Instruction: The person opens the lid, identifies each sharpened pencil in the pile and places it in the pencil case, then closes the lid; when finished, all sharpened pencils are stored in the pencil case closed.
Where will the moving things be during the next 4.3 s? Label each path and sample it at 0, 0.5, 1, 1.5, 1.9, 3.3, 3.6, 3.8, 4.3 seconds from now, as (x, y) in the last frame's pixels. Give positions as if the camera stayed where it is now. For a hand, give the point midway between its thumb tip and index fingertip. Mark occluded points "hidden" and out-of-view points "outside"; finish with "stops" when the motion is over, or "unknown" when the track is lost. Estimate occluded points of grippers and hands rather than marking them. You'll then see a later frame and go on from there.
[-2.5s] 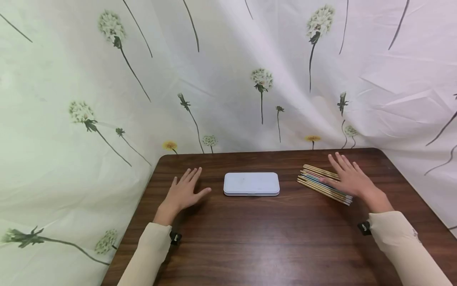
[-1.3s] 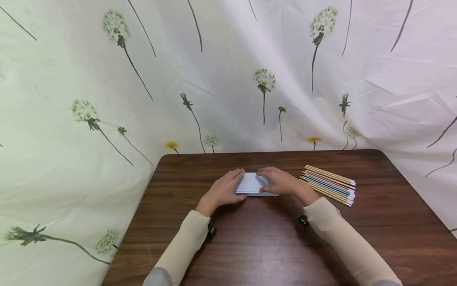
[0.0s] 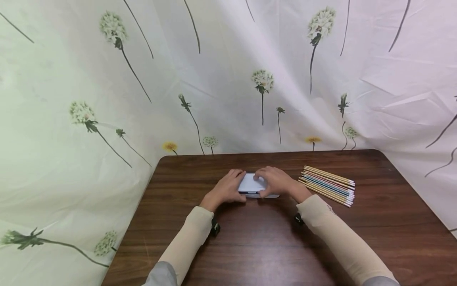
light blue pencil case: (252, 184) (251, 184) (252, 175) stops
left hand: (237, 183) (222, 178) (221, 184) stops
right hand: (247, 186) (249, 175) (265, 153) (265, 158) (269, 155) (326, 198) (328, 202) stops

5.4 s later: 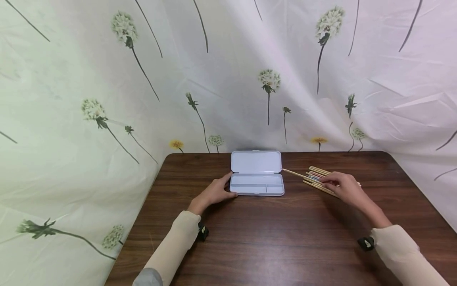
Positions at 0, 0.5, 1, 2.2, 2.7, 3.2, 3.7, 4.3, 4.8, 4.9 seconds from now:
yellow pencil: (306, 177) (281, 168) (264, 169) (256, 183) stops
right hand: (312, 182) (287, 170) (271, 169) (259, 182) (260, 180) (276, 173) (305, 177) (329, 186) (335, 196) (336, 197)

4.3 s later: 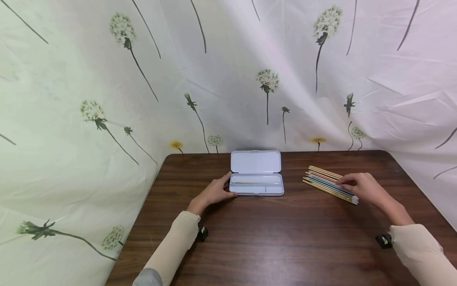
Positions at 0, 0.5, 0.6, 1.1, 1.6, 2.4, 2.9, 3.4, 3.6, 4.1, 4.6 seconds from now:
yellow pencil: (329, 190) (329, 190) (329, 190) (329, 190) (329, 190) (329, 188) (319, 179) (298, 172) (291, 170) (275, 168) (259, 174)
right hand: (329, 185) (335, 196) (335, 197) (335, 197) (335, 198) (333, 193) (317, 181) (296, 173) (289, 171) (272, 168) (259, 173)

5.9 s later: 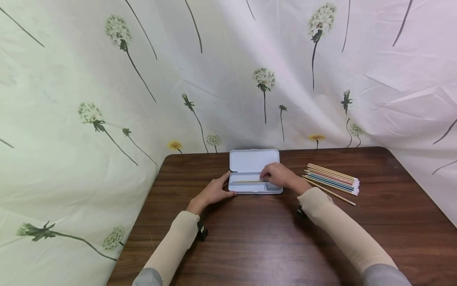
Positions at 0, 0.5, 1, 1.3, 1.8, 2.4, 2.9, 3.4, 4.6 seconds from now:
blue pencil: hidden hidden hidden (330, 182) (330, 182) (330, 182) (330, 182) (331, 182) (318, 174)
right hand: (253, 178) (260, 171) (277, 169) (292, 168) (318, 171) (333, 186) (336, 189) (338, 191) (324, 177)

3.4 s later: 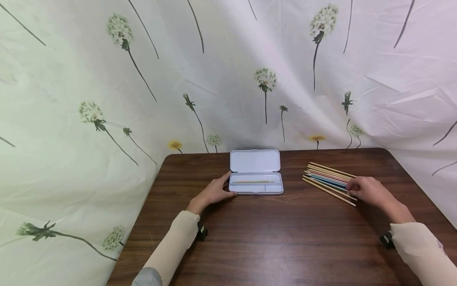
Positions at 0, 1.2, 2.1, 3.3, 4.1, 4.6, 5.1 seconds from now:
blue pencil: (331, 183) (319, 174) (270, 166) (255, 179) stops
right hand: (338, 192) (325, 178) (274, 166) (257, 178) (258, 177) (273, 171) (308, 167)

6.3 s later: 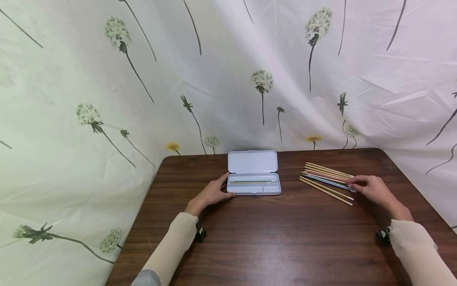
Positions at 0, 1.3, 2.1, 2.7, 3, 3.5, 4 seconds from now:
blue pencil: (329, 182) (329, 181) (327, 180) (308, 169) (291, 166) (271, 166) (257, 169)
right hand: (338, 184) (335, 187) (335, 182) (313, 171) (297, 166) (277, 165) (263, 167)

